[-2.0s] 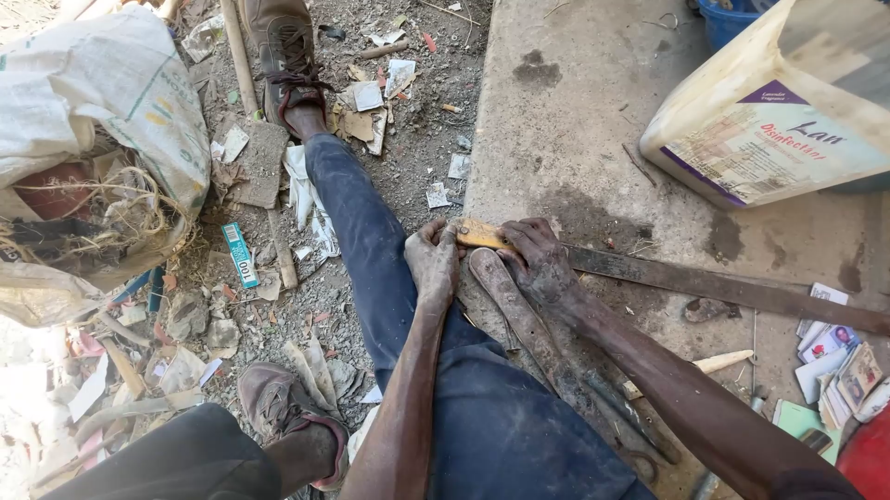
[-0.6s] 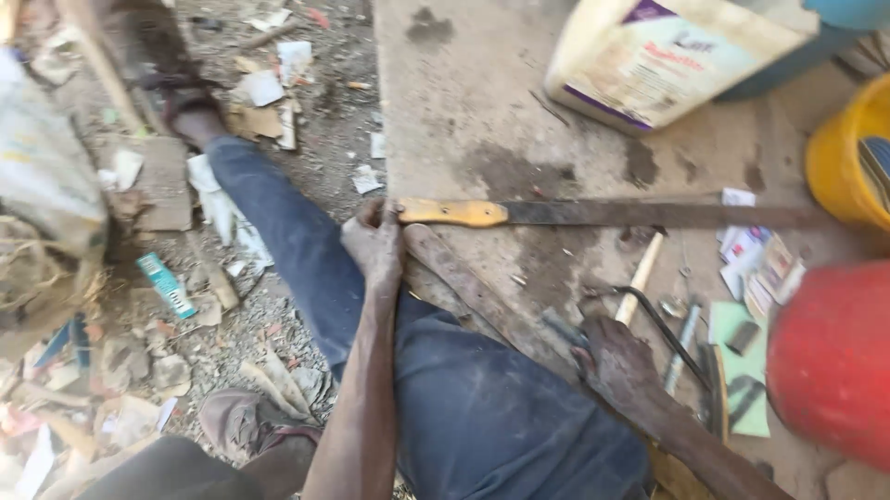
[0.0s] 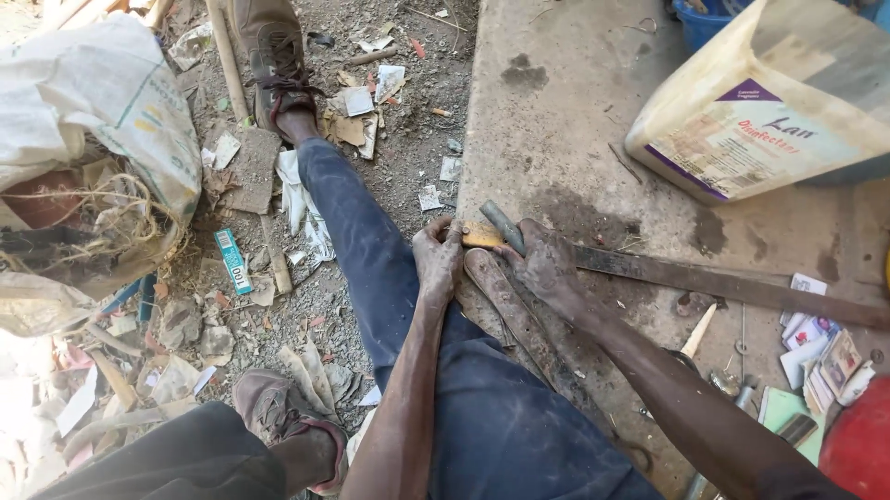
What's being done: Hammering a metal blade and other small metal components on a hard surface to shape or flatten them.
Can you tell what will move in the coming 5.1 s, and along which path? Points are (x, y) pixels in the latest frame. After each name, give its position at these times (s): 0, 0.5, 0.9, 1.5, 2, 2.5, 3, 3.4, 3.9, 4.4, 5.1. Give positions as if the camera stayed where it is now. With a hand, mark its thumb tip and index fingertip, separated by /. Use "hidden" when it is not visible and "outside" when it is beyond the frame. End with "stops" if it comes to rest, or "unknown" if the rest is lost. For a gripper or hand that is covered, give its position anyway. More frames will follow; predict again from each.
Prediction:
long rusty machete blade: (681, 276) (675, 275) (675, 274) (675, 271) (675, 272) (660, 278) (651, 279) (648, 277) stops
yellow wooden handle piece: (498, 239) (509, 237) (497, 236) (517, 238) (495, 240) (504, 239) (516, 241) (498, 231) (477, 241) (473, 243) (496, 242)
short grey metal pipe: (512, 233) (490, 238) (499, 223) (489, 240) (511, 230) (495, 270) (453, 227) (475, 191) (452, 221) stops
flat rusty metal bar with rounded end: (531, 337) (531, 337) (531, 337) (531, 337) (531, 337) (549, 360) (555, 354) stops
left hand: (459, 226)/(455, 221) (458, 229)/(460, 219) (462, 224)/(456, 219) (460, 223)/(456, 219) (461, 229)/(458, 225) (453, 231)/(454, 229) (442, 234)/(449, 234) (441, 238)/(449, 230) (438, 235)/(450, 231) (443, 242)/(449, 233) (444, 231)/(450, 225)
right hand: (497, 247)/(516, 238) (489, 256)/(485, 222) (499, 242)/(500, 203) (492, 259)/(487, 225) (505, 246)/(517, 232) (489, 292)/(503, 259) (451, 244)/(461, 234) (469, 216)/(475, 215) (447, 247)/(453, 242) (448, 252)/(457, 248) (449, 245)/(460, 240)

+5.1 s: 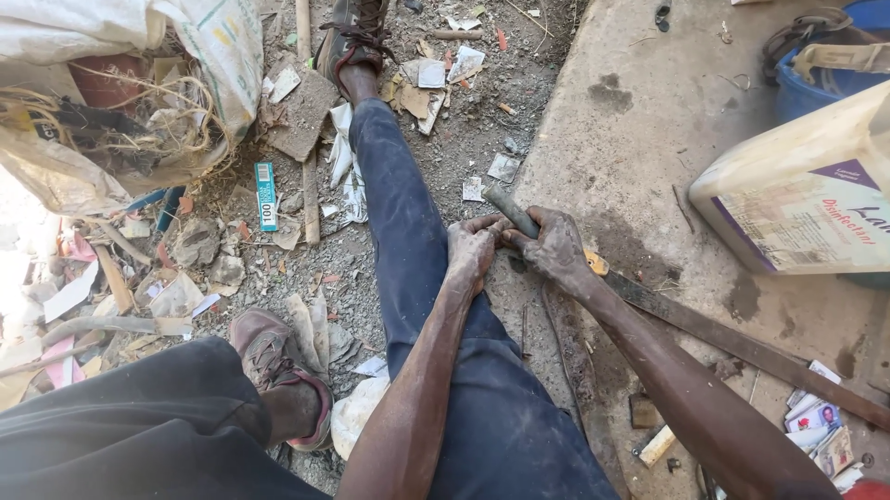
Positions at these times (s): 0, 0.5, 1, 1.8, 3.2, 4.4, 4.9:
long rusty machete blade: (693, 324) (700, 330) (697, 329) (694, 326) (724, 332) (713, 320) (710, 323)
short grey metal pipe: (520, 218) (532, 207) (544, 238) (586, 253) (589, 258) (583, 275) (556, 270)
left hand: (500, 223)/(505, 218) (509, 244)/(512, 229) (503, 240)/(492, 223) (498, 236)/(490, 226) (521, 261)/(533, 229) (522, 259)/(527, 229) (516, 262)/(523, 233)
right hand: (503, 239)/(514, 237) (525, 222)/(525, 229) (548, 260)/(554, 230) (572, 270)/(569, 282) (572, 277)/(592, 270) (561, 289)/(575, 279) (536, 294)/(565, 264)

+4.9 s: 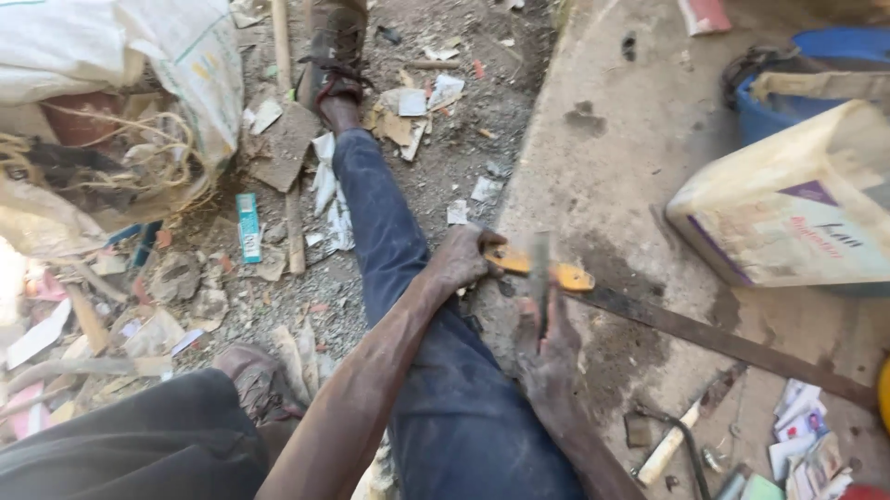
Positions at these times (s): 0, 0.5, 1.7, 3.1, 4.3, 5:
long rusty machete blade: (684, 328) (673, 331) (681, 330) (675, 319) (678, 319) (665, 328)
yellow wooden handle piece: (540, 268) (537, 272) (526, 266) (557, 278) (561, 267) (524, 272)
short grey metal pipe: (540, 281) (525, 279) (534, 258) (586, 262) (598, 245) (539, 270)
left hand: (499, 274)/(505, 246) (498, 275)/(502, 252) (495, 262)/(495, 240) (480, 236)/(486, 231) (482, 243)/(490, 232) (485, 244)/(482, 225)
right hand: (521, 305)/(547, 275) (508, 304)/(537, 265) (525, 281)/(544, 267) (571, 277)/(574, 279) (569, 272)/(585, 263) (532, 287)/(546, 273)

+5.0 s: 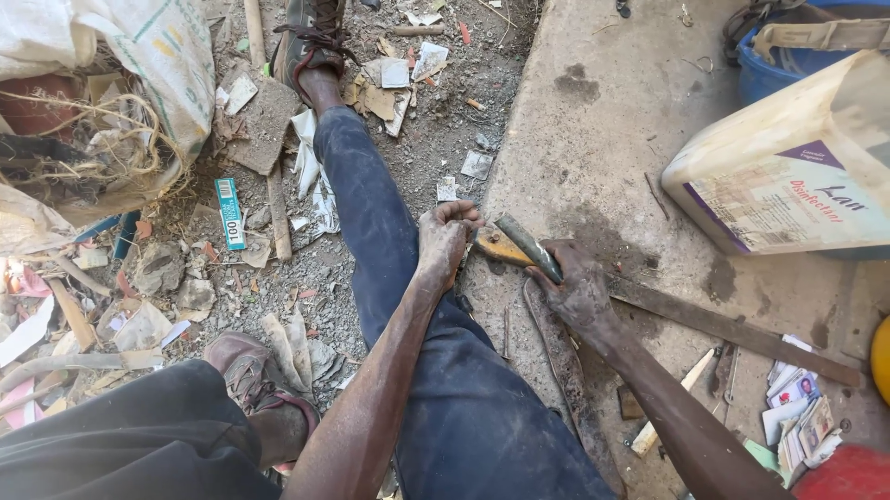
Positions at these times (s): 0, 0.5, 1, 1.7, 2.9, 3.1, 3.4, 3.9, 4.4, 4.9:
long rusty machete blade: (665, 306) (669, 309) (669, 310) (669, 308) (670, 310) (671, 306) (678, 309) (682, 307) (688, 308) (677, 306)
yellow wooden handle piece: (517, 253) (515, 252) (516, 251) (515, 249) (518, 253) (517, 251) (546, 261) (548, 257) (550, 256) (535, 249)
short grey metal pipe: (533, 250) (526, 240) (524, 239) (522, 238) (524, 239) (526, 229) (493, 214) (493, 220) (511, 212) (521, 250)
left hand: (475, 226)/(472, 206) (456, 220)/(460, 216) (468, 222)/(474, 224) (476, 226)/(475, 230) (486, 233)/(482, 223) (488, 231)/(485, 226) (488, 230)/(487, 227) (485, 229)/(486, 225) (488, 230)/(486, 227) (485, 230)/(479, 233)
right hand: (526, 268)/(540, 253) (519, 262)/(534, 244) (517, 260)/(530, 243) (514, 259)/(529, 247) (517, 263)/(534, 247) (515, 252)/(533, 242) (486, 237)/(499, 227) (489, 238)/(499, 224) (489, 243)/(504, 229) (523, 271)/(534, 249)

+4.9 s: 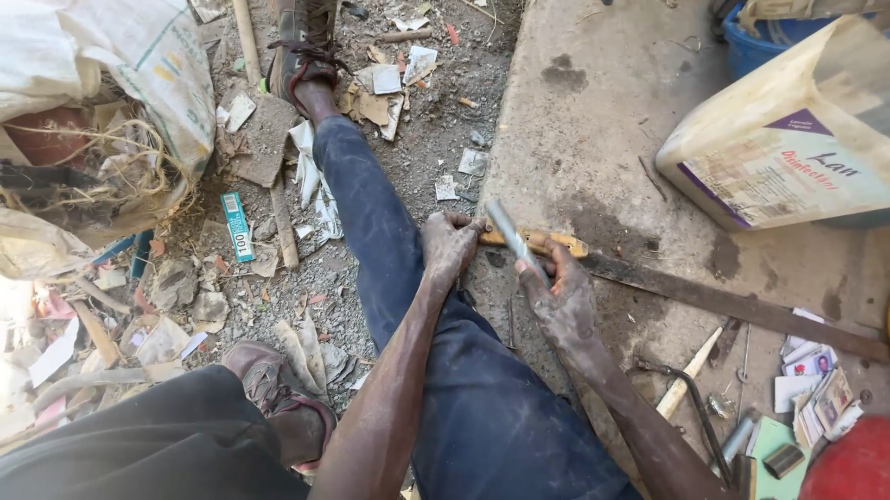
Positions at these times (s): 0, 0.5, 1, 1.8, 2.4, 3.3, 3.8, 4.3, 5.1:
long rusty machete blade: (679, 289) (678, 290) (681, 290) (694, 297) (688, 300) (675, 275) (691, 281) (651, 255) (635, 260)
yellow wooden handle piece: (533, 242) (530, 239) (529, 241) (526, 242) (518, 246) (513, 238) stops
short grey metal pipe: (516, 243) (539, 235) (573, 221) (579, 238) (557, 213) (501, 213) (515, 195) (489, 217) (492, 209)
left hand: (482, 227)/(476, 229) (479, 228)/(477, 233) (481, 225)/(479, 230) (575, 281)/(554, 253) (569, 301)/(547, 255) (548, 290)/(544, 257) (555, 285)/(545, 255) (553, 286)/(541, 249) (560, 275)/(541, 245)
right hand: (518, 264)/(529, 241) (521, 267)/(546, 235) (550, 251)/(569, 250) (560, 264)/(570, 254) (555, 228)/(569, 219) (524, 227)/(514, 206) (520, 210)/(521, 199) (520, 221)/(510, 203) (502, 211)/(502, 198)

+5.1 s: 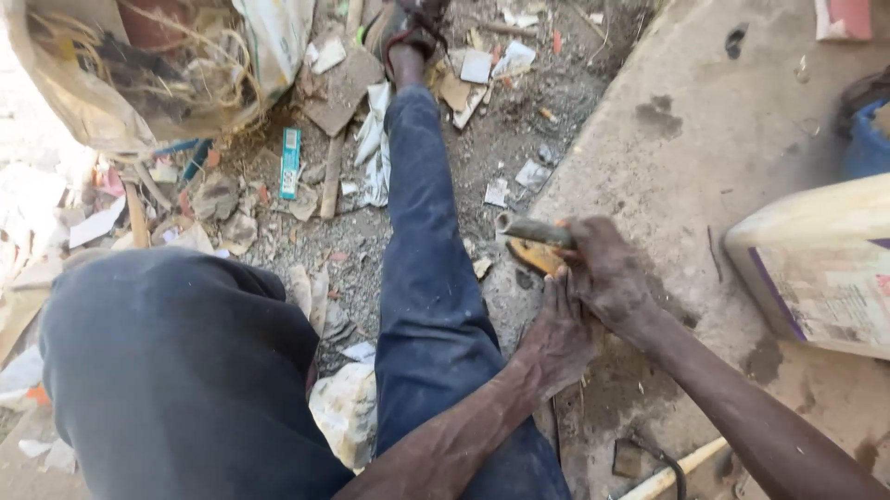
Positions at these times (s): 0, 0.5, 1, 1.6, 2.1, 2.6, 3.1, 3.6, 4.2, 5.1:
long rusty machete blade: (674, 336) (664, 362) (715, 391) (693, 382) (703, 384) (727, 405) (756, 429) (730, 402) (738, 396) (717, 394)
yellow wooden handle piece: (552, 265) (560, 277) (556, 270) (552, 265) (580, 290) (592, 306) (591, 274) (587, 277) (594, 288) (572, 284)
short grey metal pipe: (545, 233) (564, 209) (609, 263) (579, 231) (606, 234) (616, 241) (677, 283) (645, 275) (631, 303) (599, 299)
left hand: (589, 322)/(581, 285) (582, 337)/(577, 296) (499, 240)/(516, 238) (513, 245)/(521, 238) (524, 250)/(522, 238) (557, 262)/(553, 249) (538, 245)/(540, 230) (535, 247)/(540, 231) (552, 261)/(530, 230) (538, 249)/(526, 233)
right hand: (554, 240)/(559, 226) (562, 229)/(559, 214) (570, 283)/(587, 284) (541, 270)/(556, 262) (575, 269)/(587, 266) (584, 282)/(598, 277) (637, 288)/(646, 294) (602, 297)/(621, 295) (610, 325)/(626, 320) (589, 320)/(599, 311)

